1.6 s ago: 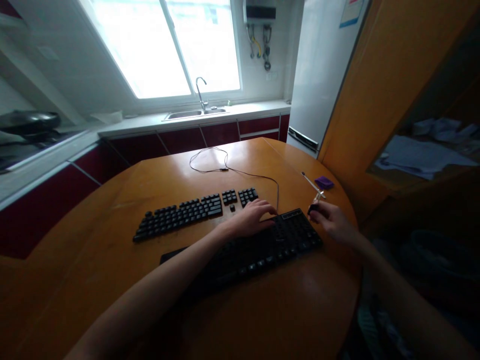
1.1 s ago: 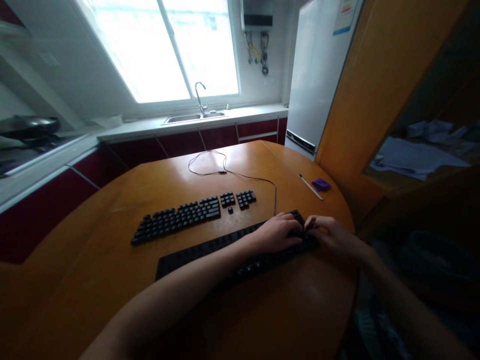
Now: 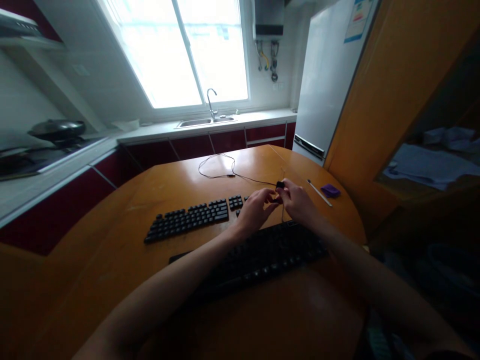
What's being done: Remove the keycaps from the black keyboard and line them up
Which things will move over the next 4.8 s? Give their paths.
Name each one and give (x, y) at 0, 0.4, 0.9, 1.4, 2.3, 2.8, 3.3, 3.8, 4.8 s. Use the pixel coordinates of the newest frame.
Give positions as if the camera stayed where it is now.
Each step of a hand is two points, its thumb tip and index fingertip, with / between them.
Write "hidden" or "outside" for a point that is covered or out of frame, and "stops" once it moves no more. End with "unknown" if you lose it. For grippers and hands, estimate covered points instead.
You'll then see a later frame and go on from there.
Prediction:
black wire keycap puller: (281, 185) (276, 193) (284, 190) (286, 189) (302, 182) (334, 215) (318, 218) (332, 234) (325, 226)
long black keycap: (275, 198) (270, 208) (260, 208) (261, 203) stops
left hand: (278, 204)/(276, 199) (272, 212)/(275, 206) (263, 213)/(262, 208) (262, 211)/(256, 201) (263, 208)/(258, 199) (291, 237)/(294, 231) (307, 237)/(309, 241) (306, 238)/(310, 241) (325, 256)/(314, 240)
right hand: (278, 191)/(280, 195) (271, 197)/(275, 201) (279, 192)/(281, 197) (281, 191)/(283, 196) (295, 185)/(296, 191) (327, 221)/(328, 227) (317, 230)/(317, 234) (327, 242)/(326, 246) (323, 232)/(323, 239)

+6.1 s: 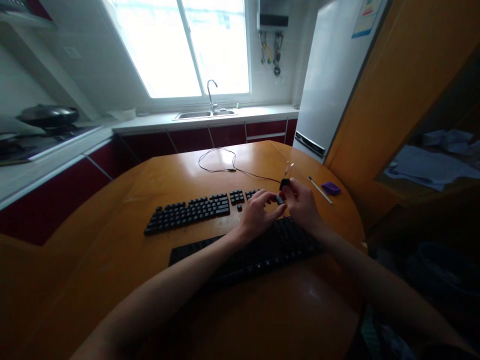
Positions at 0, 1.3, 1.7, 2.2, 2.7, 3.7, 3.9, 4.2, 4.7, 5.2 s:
black wire keycap puller: (285, 183) (282, 189) (291, 183) (291, 183) (291, 183) (296, 180) (300, 177) (297, 181) (246, 223) (175, 271)
long black keycap: (280, 200) (275, 208) (267, 204) stops
left hand: (283, 207)/(278, 203) (277, 215)/(279, 202) (271, 210)/(267, 201) (270, 212)/(265, 200) (269, 210)/(262, 197) (265, 196)/(256, 189) (251, 183)/(248, 178) (224, 197)/(225, 195) (174, 252)/(180, 251) (169, 320)/(170, 300)
right hand: (282, 187)/(282, 195) (278, 193)/(277, 197) (288, 185)/(286, 188) (287, 184)/(285, 188) (287, 184)/(285, 188) (292, 180)/(289, 184) (296, 178)/(294, 184) (289, 182)/(289, 187) (239, 232)/(242, 233) (175, 281)/(177, 288)

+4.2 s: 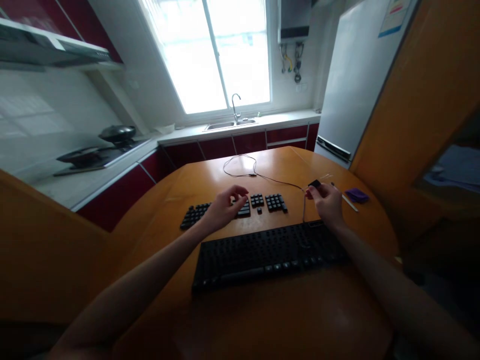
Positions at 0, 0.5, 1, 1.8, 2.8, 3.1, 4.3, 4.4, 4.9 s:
black wire keycap puller: (316, 185) (264, 223) (203, 260) (199, 267) (214, 245) (215, 241) (217, 235) stops
small black keycap: hidden (197, 288) (197, 288) (197, 288) (203, 254) (203, 251) stops
left hand: (245, 198)/(246, 196) (202, 244)/(207, 244) (197, 302)/(199, 285) (204, 292)/(199, 292) (206, 250)/(215, 242) (206, 256)/(214, 239) (206, 252)/(208, 234) (207, 253)/(208, 235) (205, 253)/(210, 241)
right hand: (307, 186)/(308, 190) (258, 231)/(261, 232) (203, 268)/(205, 275) (201, 274)/(205, 279) (213, 247)/(207, 248) (214, 245)/(209, 248) (214, 241)/(211, 246) (213, 240)/(210, 244) (214, 235)/(214, 242)

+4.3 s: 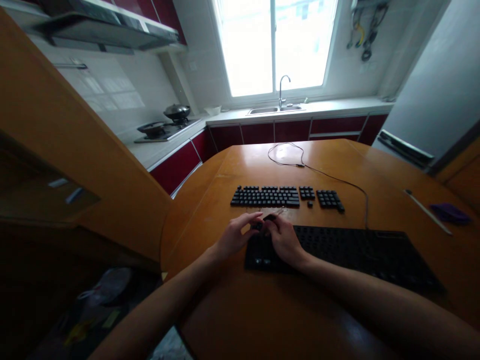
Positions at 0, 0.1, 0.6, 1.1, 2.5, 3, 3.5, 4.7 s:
black wire keycap puller: (270, 217) (270, 217) (273, 214) (273, 215) (271, 218) (260, 235) (259, 245) (270, 223)
small black keycap: (257, 226) (257, 226) (259, 226) (236, 210) (232, 208) stops
small black keycap: (258, 261) (258, 261) (258, 261) (258, 261) (258, 261) (258, 261) (258, 261) (257, 230)
left hand: (257, 230)/(262, 214) (259, 231)/(262, 214) (258, 230)/(264, 221) (241, 213)/(237, 209) (234, 210)/(231, 209) (249, 222)/(248, 223) (253, 245)/(254, 250) (260, 236)/(263, 224)
right hand: (267, 221)/(263, 225) (266, 220)/(262, 223) (268, 216)/(267, 222) (268, 216)/(264, 225) (266, 218)/(263, 228) (260, 243)/(261, 250) (261, 256)/(258, 264) (268, 227)/(264, 232)

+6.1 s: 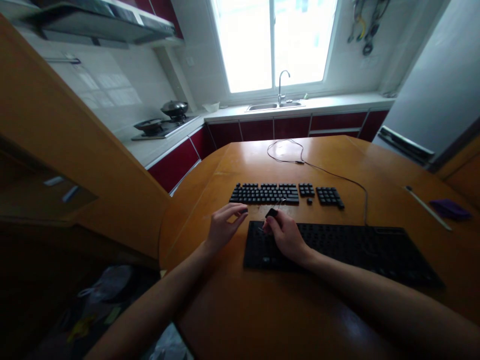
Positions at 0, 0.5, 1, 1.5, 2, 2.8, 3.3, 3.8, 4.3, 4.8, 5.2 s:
black wire keycap puller: (271, 214) (271, 215) (271, 216) (271, 216) (270, 216) (270, 216) (270, 216) (270, 216) (270, 216) (270, 216) (268, 242)
small black keycap: (245, 212) (239, 214) (237, 208) (237, 206) (236, 206) hidden hidden hidden (237, 205) stops
left hand: (246, 216)/(247, 211) (242, 215)/(240, 217) (241, 210)/(237, 206) (240, 209)/(232, 193) (238, 207)/(230, 191) (243, 203)/(229, 188) (242, 204)/(228, 185) (240, 205)/(225, 187) (231, 206)/(223, 192) (234, 204)/(230, 195) (257, 241)/(260, 244)
right hand: (268, 217)/(267, 226) (268, 218)/(266, 227) (267, 219)/(266, 227) (266, 220)/(266, 228) (266, 219)/(266, 228) (266, 220)/(265, 228) (266, 220)/(265, 228) (267, 220)/(266, 228) (266, 220)/(266, 228) (267, 222)/(267, 231) (270, 252)/(270, 260)

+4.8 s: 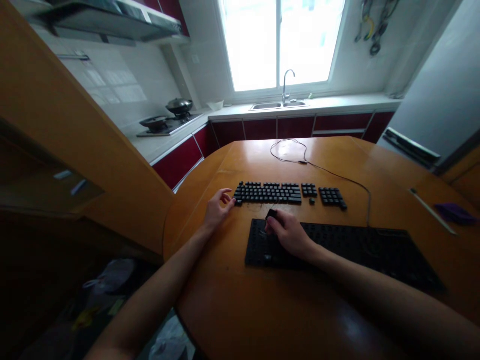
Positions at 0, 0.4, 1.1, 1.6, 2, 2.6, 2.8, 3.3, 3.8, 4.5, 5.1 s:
black wire keycap puller: (272, 214) (270, 240) (274, 225) (281, 225) (282, 222) (284, 216) stops
small black keycap: (268, 258) (268, 258) (270, 247) (267, 230) (268, 229) (274, 232) (272, 238) (247, 206) (246, 207) (245, 204) (245, 202)
left hand: (236, 201)/(233, 193) (260, 239)/(262, 242) (272, 258)/(270, 252) (271, 237)/(272, 227) (268, 235)/(273, 220) (270, 235)/(279, 230) (271, 241)/(276, 235) (252, 211)/(247, 205) (249, 211)/(247, 208) (245, 207)/(246, 207) (246, 204)/(244, 197)
right hand: (269, 220)/(269, 229) (272, 250)/(272, 258) (273, 236)/(272, 245) (277, 228)/(275, 234) (280, 224)/(274, 229) (280, 220)/(278, 226) (278, 222)/(278, 230) stops

